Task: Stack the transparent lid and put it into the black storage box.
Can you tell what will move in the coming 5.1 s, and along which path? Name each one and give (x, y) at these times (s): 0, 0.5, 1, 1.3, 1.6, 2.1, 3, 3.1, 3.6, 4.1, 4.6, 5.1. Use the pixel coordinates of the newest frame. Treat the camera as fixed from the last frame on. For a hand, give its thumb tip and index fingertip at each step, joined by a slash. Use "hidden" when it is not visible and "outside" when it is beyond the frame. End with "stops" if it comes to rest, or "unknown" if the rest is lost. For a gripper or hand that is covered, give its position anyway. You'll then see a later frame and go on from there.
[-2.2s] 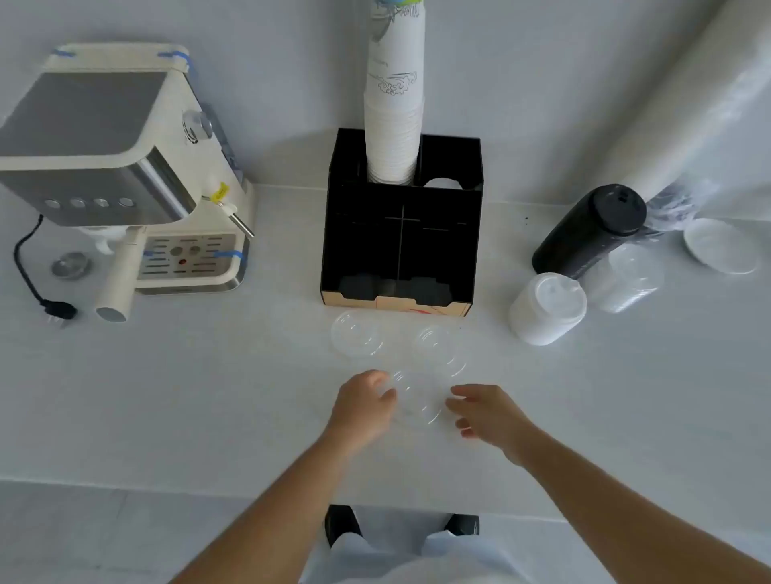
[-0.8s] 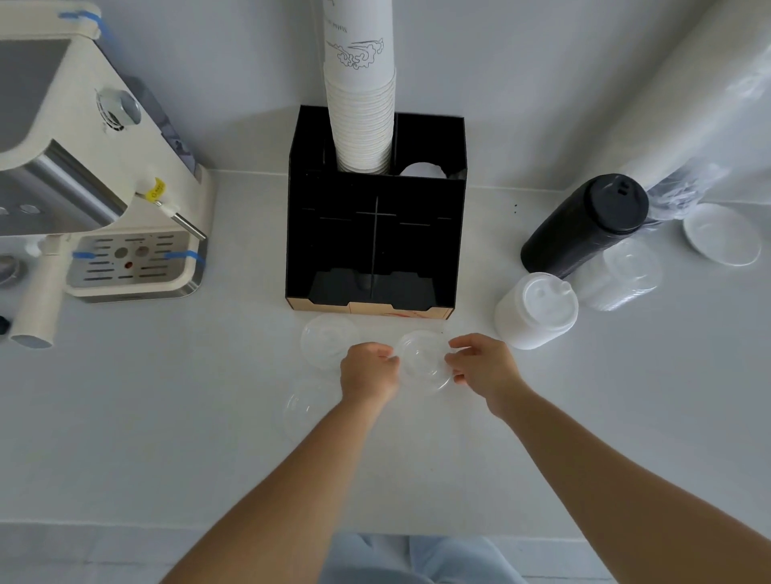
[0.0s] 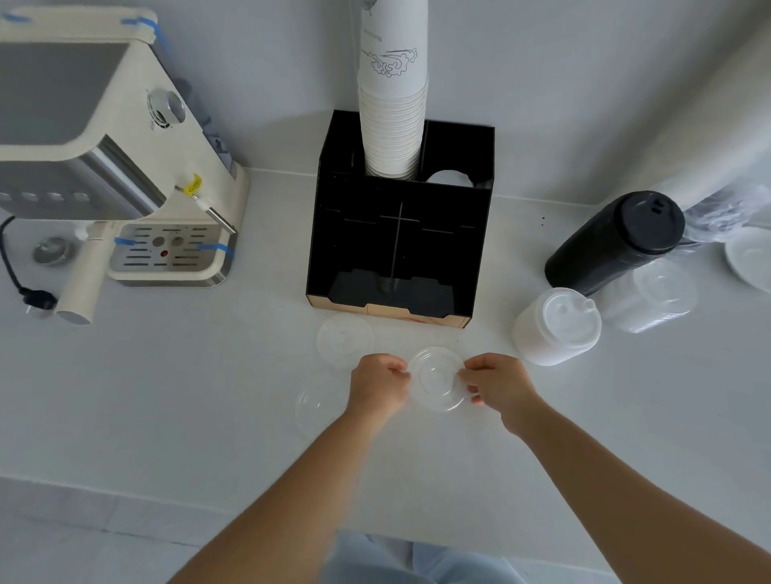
transparent plastic lid: (436, 378) (385, 404) (339, 404) (333, 409) (335, 410) (343, 380) (352, 345) (352, 344) (354, 354) (388, 343) (426, 298) (428, 279)
left hand: (405, 374)/(408, 367) (346, 401)/(349, 391) (296, 402)/(299, 391) (290, 407)/(298, 403) (295, 415)/(300, 413) (304, 385)/(308, 370) (320, 338)/(325, 330) (320, 340)/(328, 333) (325, 357)/(332, 347) (356, 347)/(352, 334) (400, 309)/(398, 301) (406, 254)/(423, 273)
right hand: (464, 378)/(461, 374) (411, 405)/(410, 394) (360, 401)/(361, 390) (362, 402)/(361, 398) (361, 411)/(357, 408) (364, 378)/(365, 370) (371, 344)/(372, 334) (370, 343)/(371, 334) (374, 350)/(375, 338) (411, 336)/(409, 319) (452, 281)/(444, 267) (438, 239)/(435, 259)

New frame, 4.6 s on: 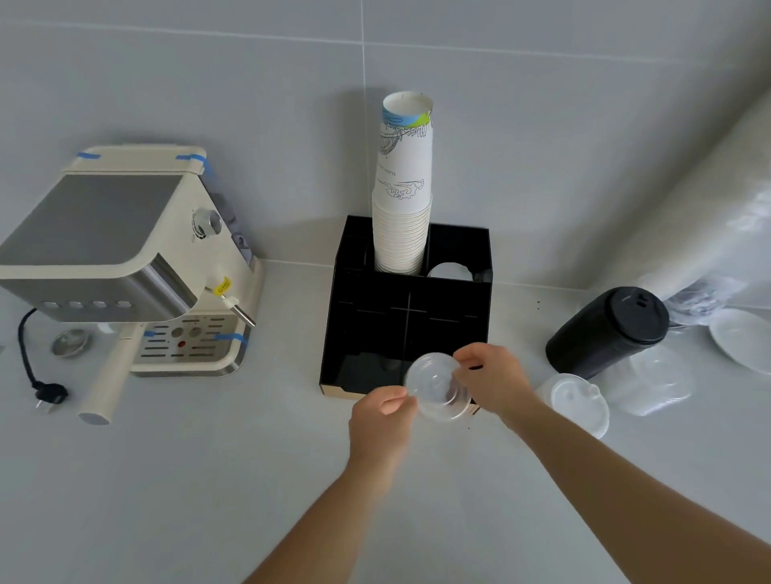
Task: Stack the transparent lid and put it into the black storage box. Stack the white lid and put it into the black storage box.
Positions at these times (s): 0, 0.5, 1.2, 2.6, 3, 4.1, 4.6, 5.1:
transparent plastic lid: (437, 387) (437, 366) (440, 368) (432, 369) stops
stack of transparent lids: (651, 380) (651, 380) (651, 380) (651, 380) (651, 380) (649, 376) (640, 378) (664, 388)
left hand: (414, 402)/(412, 392) (418, 346)/(434, 363) (421, 323)/(423, 354) (422, 406)/(440, 419) (533, 434)/(543, 446) (680, 385)/(621, 383) (658, 393)/(640, 377) (675, 398)/(666, 384)
right hand: (462, 371)/(453, 356) (445, 328)/(442, 346) (454, 316)/(451, 340) (577, 413)/(552, 410) (705, 445)/(678, 439) (670, 368)/(657, 355) (661, 372)/(650, 359) (687, 376)/(682, 364)

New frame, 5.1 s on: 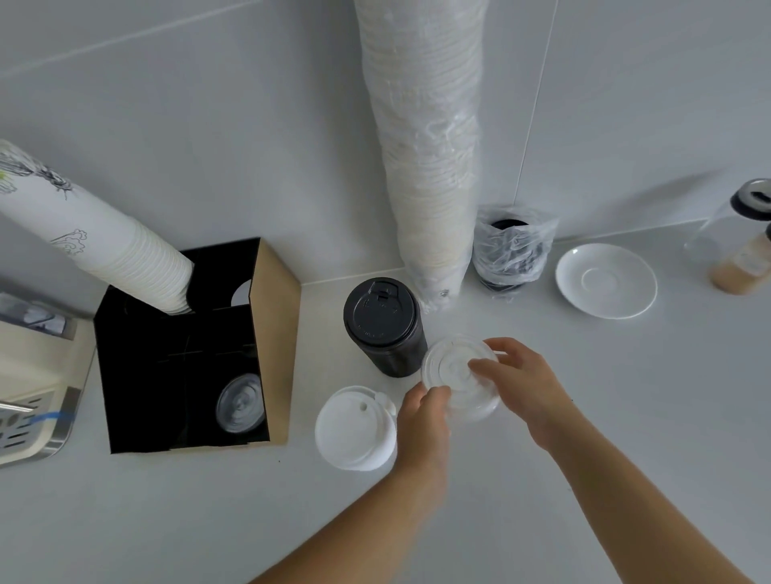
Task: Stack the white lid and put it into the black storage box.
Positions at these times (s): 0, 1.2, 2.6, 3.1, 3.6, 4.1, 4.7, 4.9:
stack of transparent lids: (460, 378) (222, 482) (209, 398) (204, 399) (209, 394) stops
left hand: (455, 394)/(454, 376) (161, 512)/(194, 480) (193, 423)/(212, 416) (180, 430)/(180, 396) (181, 425)/(196, 391) (152, 453)/(169, 427) (255, 463)/(272, 450) (295, 447)/(306, 432)
right hand: (471, 363)/(472, 347) (232, 477)/(244, 450) (209, 387)/(211, 368) (214, 385)/(233, 361) (220, 381)/(233, 374) (239, 399)/(266, 367) (355, 431)/(387, 413) (353, 432)/(356, 423)

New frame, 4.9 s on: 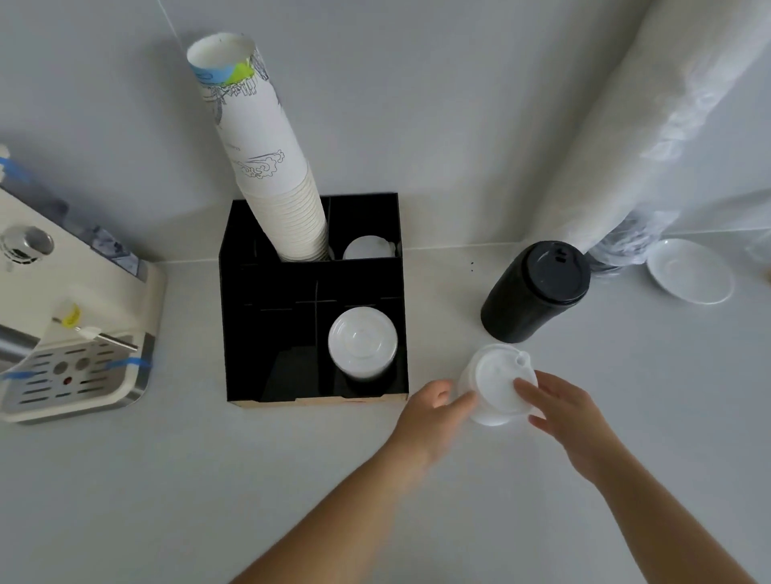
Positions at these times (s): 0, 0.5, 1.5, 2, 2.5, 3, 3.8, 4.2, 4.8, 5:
stack of white lids: (498, 384) (495, 389) (456, 392) (365, 397) (347, 332) (368, 224) (374, 208) (378, 213) (373, 224) (370, 229)
left hand: (479, 392)/(465, 383) (489, 385)/(497, 388) (438, 416)/(422, 390) (304, 440)/(313, 405) (282, 394)/(285, 342) (319, 230)/(326, 240) (350, 200)/(342, 202) (352, 204)/(351, 202) (358, 232)/(342, 229) (359, 240)/(350, 233)
right hand: (514, 383)/(514, 377) (515, 383)/(507, 379) (477, 402)/(458, 377) (348, 429)/(363, 386) (331, 352)/(340, 321) (367, 194)/(377, 194) (373, 187)/(374, 176) (376, 195)/(381, 178) (376, 209)/(384, 198) (377, 221)/(383, 207)

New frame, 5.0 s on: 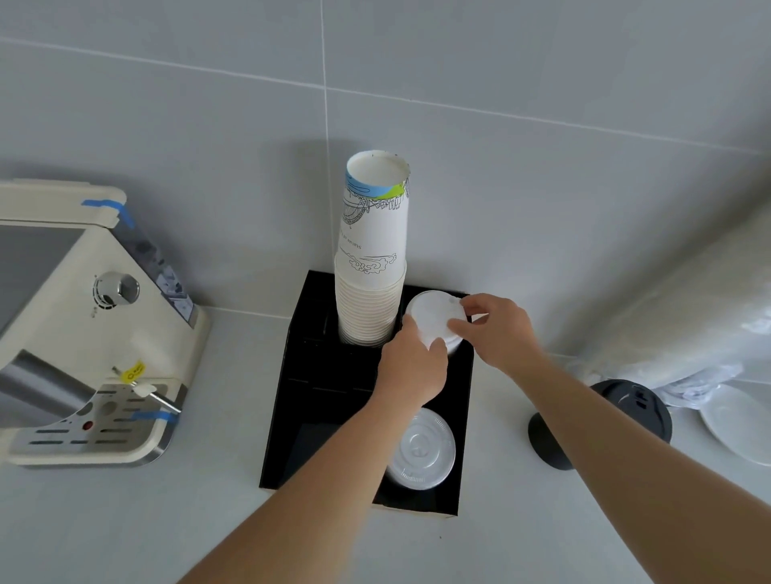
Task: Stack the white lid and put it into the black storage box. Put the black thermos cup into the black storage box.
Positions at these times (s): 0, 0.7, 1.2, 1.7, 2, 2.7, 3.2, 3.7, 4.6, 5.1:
black thermos cup: (602, 421) (602, 421) (602, 421) (602, 421) (602, 421) (602, 421) (602, 421) (602, 421) (609, 428) (620, 439)
left hand: (436, 340)/(421, 326) (430, 358)/(421, 346) (432, 362)/(423, 336) (379, 407)/(388, 390) (320, 464)/(343, 453) (447, 516)/(467, 509) (577, 538)/(580, 526) (584, 450)/(568, 442) (545, 411)/(544, 431) (545, 415)/(557, 444)
right hand: (452, 321)/(456, 305) (454, 333)/(456, 319) (458, 336)/(459, 323) (490, 365)/(477, 360) (534, 453)/(498, 435) (765, 529)/(713, 510) (746, 484)/(714, 475) (678, 417)/(651, 391) (658, 428)/(629, 406) (672, 447)/(641, 417)

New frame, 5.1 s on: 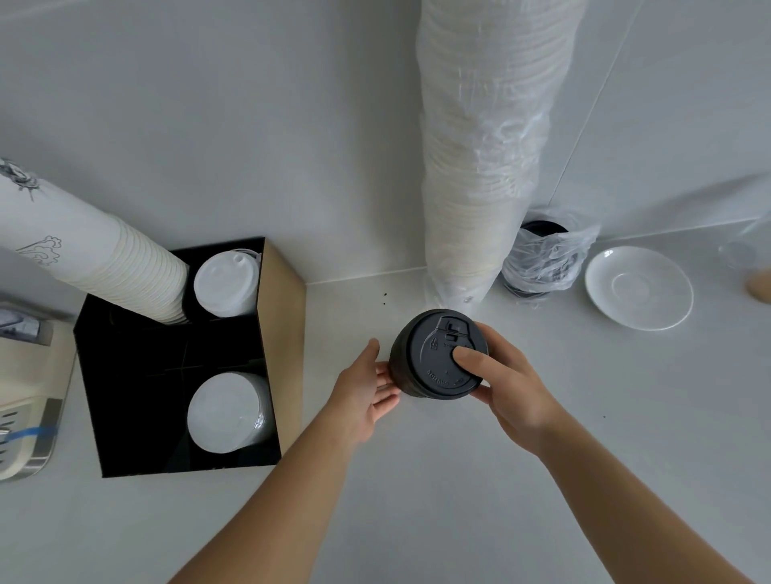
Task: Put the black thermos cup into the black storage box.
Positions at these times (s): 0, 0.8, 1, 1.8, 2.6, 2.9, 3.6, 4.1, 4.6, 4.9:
black thermos cup: (437, 354) (375, 438) (327, 459) (58, 471) (103, 418) (94, 423) (79, 422) (102, 414) stops
left hand: (380, 343)/(399, 369) (314, 465)/(332, 467) (263, 490)/(286, 493) (25, 509)/(79, 488) (54, 422)/(114, 419) (42, 429)/(101, 421) (52, 411)/(105, 412) (53, 406)/(123, 406) (62, 404)/(129, 406) (59, 409)/(127, 412)
right hand: (455, 356)/(442, 327) (393, 442)/(372, 412) (339, 461)/(322, 430) (14, 460)/(3, 452) (80, 406)/(85, 385) (79, 414)/(70, 389) (71, 392)/(31, 394) (94, 384)/(55, 383) (101, 390)/(70, 383) (87, 397)/(78, 374)

